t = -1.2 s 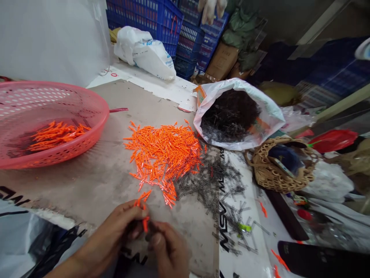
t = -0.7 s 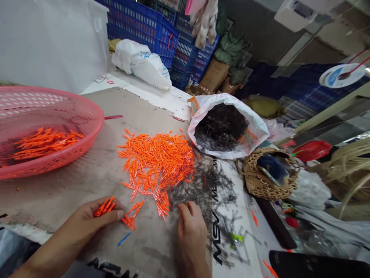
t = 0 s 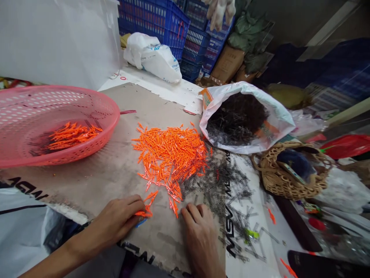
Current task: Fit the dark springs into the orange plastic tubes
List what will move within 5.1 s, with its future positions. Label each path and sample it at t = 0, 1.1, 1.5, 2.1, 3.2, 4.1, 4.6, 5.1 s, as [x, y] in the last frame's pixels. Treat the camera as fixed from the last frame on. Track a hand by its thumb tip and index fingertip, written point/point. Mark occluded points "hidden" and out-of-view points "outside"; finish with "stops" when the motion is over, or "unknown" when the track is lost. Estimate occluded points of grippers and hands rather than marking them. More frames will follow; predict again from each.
bunch of orange tubes with springs: [142, 214] [153, 213] [158, 212] [153, 213] [138, 196] [142, 212] [149, 237] [150, 220]
orange plastic tube: hidden hidden hidden hidden hidden [159, 218] [165, 230] [166, 236]
small bunch of dark springs: hidden hidden [179, 232] [173, 230] hidden [173, 219] [175, 222] [178, 223]
right hand: [192, 221]/[182, 215] [196, 234]/[190, 222] [181, 239]/[174, 235] [174, 236]/[168, 231] [192, 228]/[186, 221] [175, 225]/[169, 221] [177, 225]/[174, 220] [180, 230]/[173, 226]

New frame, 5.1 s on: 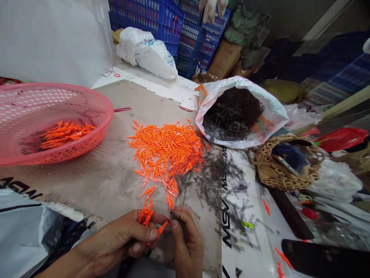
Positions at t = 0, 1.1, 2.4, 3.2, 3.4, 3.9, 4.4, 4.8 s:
orange plastic tube: [162, 229] [159, 215] hidden hidden hidden hidden hidden hidden
small bunch of dark springs: [174, 216] [163, 221] hidden hidden hidden hidden hidden hidden
left hand: [159, 234]/[165, 229] [161, 215]/[158, 228] unknown
right hand: [175, 222]/[169, 219] [165, 230]/[161, 219] [188, 208]/[185, 209] [171, 220]/[166, 216] [166, 223]/[162, 221] [167, 223]/[162, 223] [168, 224]/[162, 223] [169, 223]/[160, 227]

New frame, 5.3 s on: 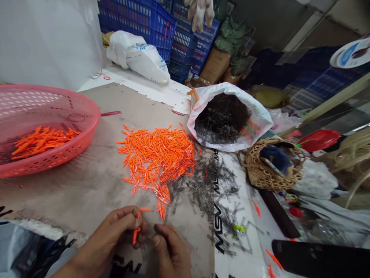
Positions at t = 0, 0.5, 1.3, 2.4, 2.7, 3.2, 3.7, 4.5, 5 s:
bunch of orange tubes with springs: [136, 230] [121, 200] [130, 210] [127, 223] [130, 222] [129, 216] [131, 218] [133, 221] [130, 215]
orange plastic tube: [146, 210] [146, 210] [146, 216] [146, 225] [147, 225] hidden hidden hidden hidden
left hand: [144, 219]/[139, 231] [139, 204]/[139, 204] [147, 225]/[142, 223] [150, 226]/[146, 236] [150, 226]/[146, 239] [137, 210]/[137, 219] [152, 211]/[158, 212] [154, 227]/[154, 230] [152, 219]/[149, 225]
right hand: [156, 232]/[152, 232] [178, 205]/[177, 212] [177, 225]/[173, 224] [151, 236]/[148, 237] [154, 235]/[148, 238] [178, 222]/[172, 219] [184, 220]/[177, 221] [163, 228]/[160, 220] [161, 237]/[157, 227]

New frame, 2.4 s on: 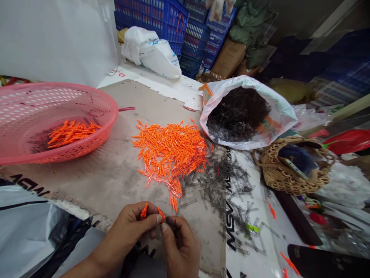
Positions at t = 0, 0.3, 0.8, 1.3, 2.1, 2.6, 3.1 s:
left hand: [165, 215]/[162, 224] [165, 215]/[162, 227] [153, 199]/[154, 208] [166, 202]/[171, 203] [169, 216]/[168, 219] [167, 209]/[164, 214] [168, 210]/[164, 218]
right hand: [166, 225]/[163, 225] [168, 224]/[162, 226] [191, 215]/[185, 211] [196, 213]/[189, 213] [177, 219]/[174, 211] [175, 227]/[171, 217] [173, 226]/[170, 216]

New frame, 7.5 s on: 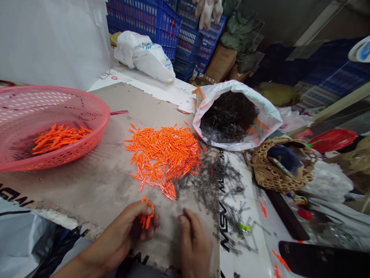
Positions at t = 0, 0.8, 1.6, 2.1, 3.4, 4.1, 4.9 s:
bunch of orange tubes with springs: [146, 215] [159, 210] [147, 210] [145, 211] [143, 217] [159, 191] [152, 216]
left hand: [155, 209]/[154, 219] [157, 205]/[164, 210] [167, 215]/[162, 226] [164, 216]/[159, 223] [162, 218]/[161, 231] [167, 193]/[168, 195] [152, 217]/[155, 223]
right hand: [183, 218]/[181, 211] [182, 223]/[178, 222] [170, 222]/[167, 222] [168, 225]/[162, 226] [168, 222]/[160, 232] [189, 195]/[185, 194] [176, 223]/[172, 213]

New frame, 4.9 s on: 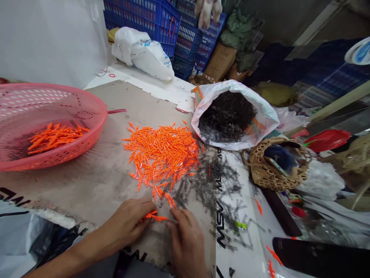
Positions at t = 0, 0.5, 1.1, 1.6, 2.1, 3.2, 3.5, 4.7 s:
bunch of orange tubes with springs: [151, 215] [147, 210] [134, 207] [145, 211] [145, 210] [147, 215] [147, 213] hidden
left hand: [150, 216]/[153, 222] [165, 214]/[159, 227] [150, 209]/[147, 219] [161, 214]/[157, 227] [162, 214]/[158, 227] [164, 218]/[154, 236] [164, 217]/[154, 234] unknown
right hand: [174, 222]/[170, 213] [166, 223]/[157, 224] [168, 206]/[163, 207] [177, 230]/[176, 229] [170, 226]/[165, 228] [167, 230]/[162, 232] [167, 227]/[160, 233] [228, 251]/[226, 241]

